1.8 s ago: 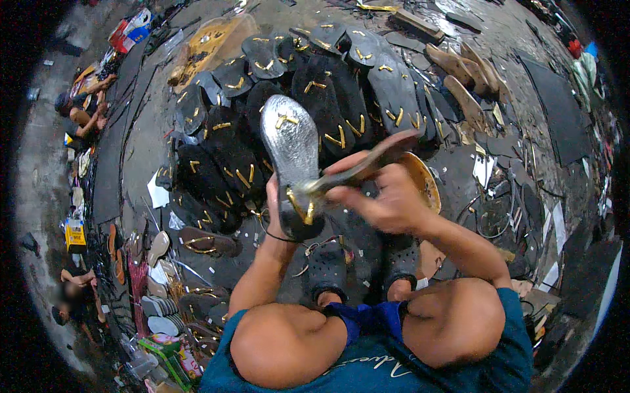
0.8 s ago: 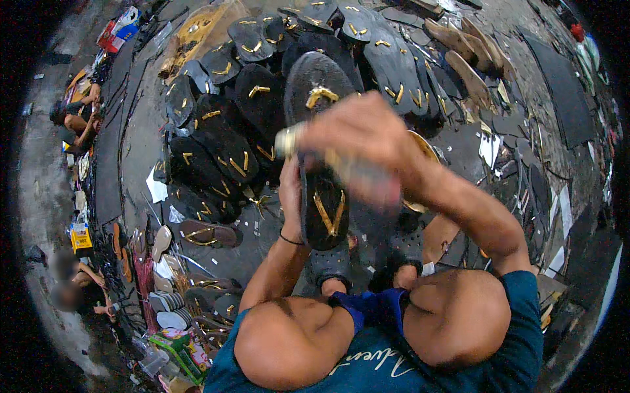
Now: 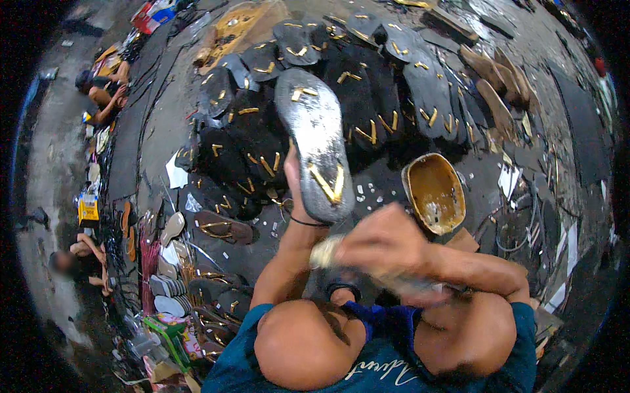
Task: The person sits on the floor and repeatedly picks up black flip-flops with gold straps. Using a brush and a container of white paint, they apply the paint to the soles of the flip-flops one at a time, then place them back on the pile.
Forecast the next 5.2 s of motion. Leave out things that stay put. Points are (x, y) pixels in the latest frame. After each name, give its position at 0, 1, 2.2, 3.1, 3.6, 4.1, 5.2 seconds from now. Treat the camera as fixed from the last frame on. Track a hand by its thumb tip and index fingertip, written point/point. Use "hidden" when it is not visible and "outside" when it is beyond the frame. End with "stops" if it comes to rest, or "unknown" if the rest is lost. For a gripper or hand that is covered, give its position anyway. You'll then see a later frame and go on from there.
wooden-handled brush: (379, 275) (437, 189) (465, 168) (366, 208) (360, 200) (377, 166) (464, 238)
black-soled flip-flop with gold straps: (315, 145) (234, 76) stops
black-soled flip-flop with gold straps: (223, 228) (223, 228) (261, 219) (353, 188) (347, 203) (329, 194) (310, 205)
left hand: (293, 142)/(319, 133) (245, 204)/(238, 203) (268, 249)/(268, 234) (325, 149)/(358, 144) (321, 171)/(353, 156) (293, 168)/(329, 149) (289, 201)/(313, 197)
right hand: (358, 259)/(343, 247) (413, 202)/(416, 193) (454, 174)/(460, 164) (365, 214)/(352, 200) (352, 208)/(351, 197) (368, 181)/(367, 167) (464, 248)/(468, 239)

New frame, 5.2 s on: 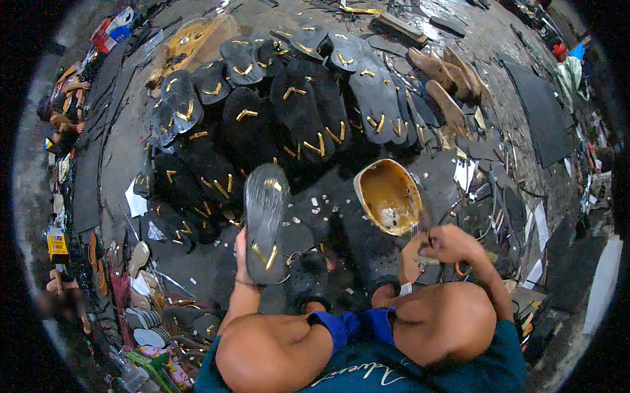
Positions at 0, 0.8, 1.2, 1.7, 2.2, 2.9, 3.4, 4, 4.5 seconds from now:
wooden-handled brush: (424, 236) (307, 264) (327, 302) (356, 204) (349, 235) (388, 188) (400, 182) (420, 175) (419, 203)
black-soled flip-flop with gold straps: (266, 224) (248, 176) (286, 173) (261, 168) (249, 170) (220, 72) stops
black-soled flip-flop with gold straps: hidden hidden hidden hidden hidden hidden (195, 311) (294, 247) (292, 237)
left hand: (245, 223)/(267, 216) (224, 185)/(245, 168) (259, 163)/(281, 145) (236, 174)/(257, 160) (217, 180)/(233, 163) (255, 251)/(263, 249) (182, 301)/(158, 311) (286, 223)/(287, 209) (315, 243)/(313, 221)
right hand: (425, 245)/(429, 236) (305, 272)/(282, 263) (317, 278)/(294, 273) (322, 215)/(322, 206) (333, 250)/(324, 233) (367, 206)/(366, 193) (385, 196)/(381, 188) (411, 180)/(416, 175) (410, 212)/(407, 204)

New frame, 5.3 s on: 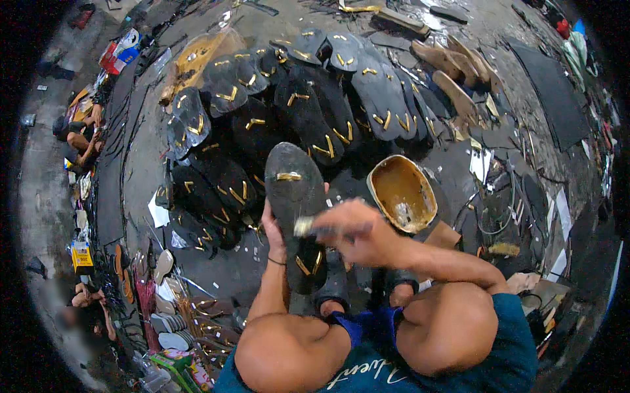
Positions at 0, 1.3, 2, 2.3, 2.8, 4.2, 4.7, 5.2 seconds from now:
wooden-handled brush: (335, 229) (445, 233) (319, 238) (333, 219) (309, 247) (371, 190) (367, 184) (407, 154)
black-soled flip-flop with gold straps: (297, 216) (280, 248) (265, 181) (257, 175) (291, 174) (179, 192) (160, 187) (160, 187)
left hand: (270, 191)/(301, 178) (262, 261)/(281, 252) (253, 187)/(279, 175) (246, 180)/(263, 168) (280, 180)/(299, 175) (178, 206)/(183, 190) (183, 199)/(187, 188) (227, 312)/(216, 311)
right hand: (337, 233)/(318, 228) (442, 235)/(446, 222) (319, 242)/(295, 228) (317, 236)/(303, 223) (304, 235)/(278, 224) (360, 211)/(358, 199) (358, 206)/(357, 196) (395, 165)/(395, 156)

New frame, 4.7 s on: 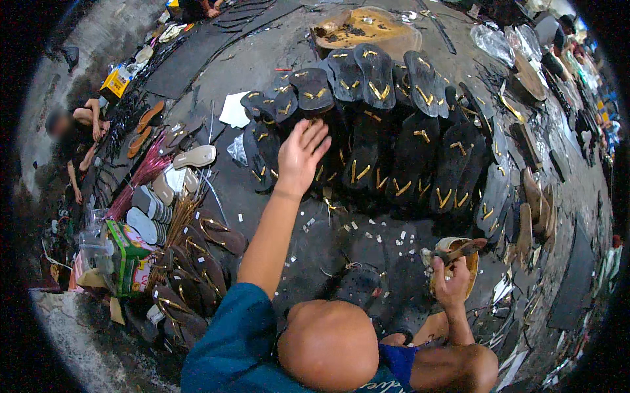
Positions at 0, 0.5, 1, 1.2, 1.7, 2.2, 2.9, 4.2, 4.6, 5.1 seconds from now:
wooden-handled brush: (457, 252) (485, 252) (460, 290) (451, 315) (478, 248) (473, 215) (488, 204) (456, 237) (475, 264) (499, 255)
black-soled flip-flop with gold straps: hidden hidden (364, 241) (366, 243) (376, 228) (414, 256) (412, 243) (434, 210) (417, 190) (446, 202)
left hand: (300, 126)/(311, 120) (222, 245)/(212, 236) (341, 270)/(350, 253) (354, 270)/(360, 253) (382, 250)/(391, 222) (409, 213)/(426, 216) (394, 210)/(416, 210) (413, 201)/(437, 215) (401, 184)/(420, 190) (424, 171)/(452, 190)
right hand: (437, 261)/(441, 254) (473, 252)/(477, 245) (459, 290)/(466, 291) (446, 319)/(453, 319) (462, 252)/(465, 240) (466, 220)/(470, 208) (478, 209)/(483, 198) (440, 242)/(446, 230) (441, 257)/(451, 243) (477, 249)/(488, 235)

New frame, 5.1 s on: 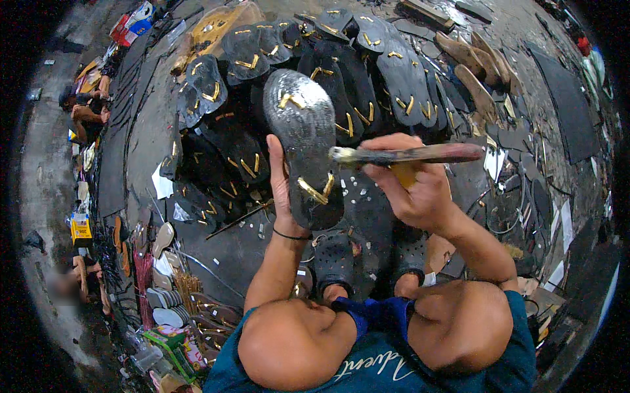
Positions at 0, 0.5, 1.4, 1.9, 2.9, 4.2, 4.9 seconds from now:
wooden-handled brush: (406, 155) (378, 231) (401, 171) (456, 146) (444, 227) (366, 126) (452, 162)
black-soled flip-flop with gold straps: (305, 147) (322, 146) (192, 240) (180, 223) stops
black-soled flip-flop with gold straps: hidden hidden (308, 291) (308, 291) (314, 216) (327, 207) (308, 249)
left hand: (265, 139)/(312, 129) (303, 137)/(351, 138) (192, 244)/(195, 234) (283, 289)/(256, 275) (336, 222)/(327, 202) (299, 184)/(322, 171) (281, 267)/(298, 262)
right hand: (372, 168)/(368, 147) (342, 214)/(321, 199) (390, 190)/(385, 181) (436, 156)/(437, 146) (442, 233)/(451, 228) (354, 141)/(356, 126) (433, 168)/(438, 158)

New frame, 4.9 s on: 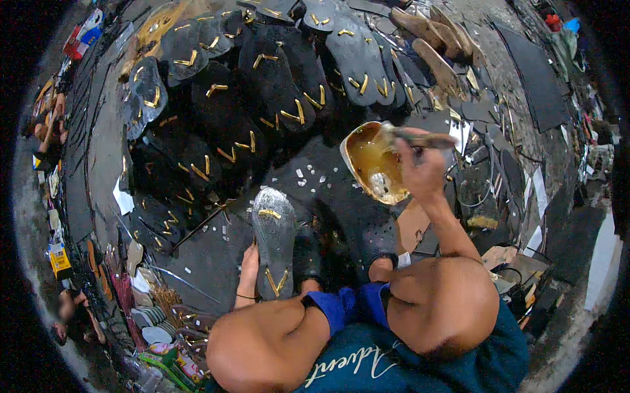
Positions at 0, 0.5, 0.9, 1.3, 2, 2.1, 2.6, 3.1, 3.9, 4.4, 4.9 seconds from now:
wooden-handled brush: (418, 140) (353, 150) (324, 191) (300, 212) (317, 291) (324, 192) (308, 288) (345, 184) (346, 159) (379, 140) (367, 146)
black-soled flip-flop with gold straps: (275, 244) (257, 158) (236, 152) (231, 146) (246, 142) (230, 154) (239, 150) (152, 69) (162, 71) hidden hidden
black-soled flip-flop with gold straps: hidden hidden hidden hidden hidden hidden hidden hidden hidden (207, 330) (243, 270)
left hand: (251, 267)/(267, 259) (242, 163)/(266, 153) (219, 160)/(240, 148) (211, 158)/(233, 144) (222, 147)/(247, 129) (209, 162)/(228, 145) (215, 156)/(235, 134) (145, 105)/(153, 90) (225, 284)/(197, 286) (226, 319)/(206, 324) (280, 271)/(257, 258)
right hand: (398, 147)/(403, 136) (328, 176)/(326, 162) (298, 202)/(286, 193) (290, 225)/(271, 217) (300, 265)/(278, 265) (293, 258)/(270, 243) (303, 275)/(283, 278) (325, 201)/(325, 190) (334, 177)/(335, 165) (363, 154)/(362, 143) (349, 161)/(348, 149)

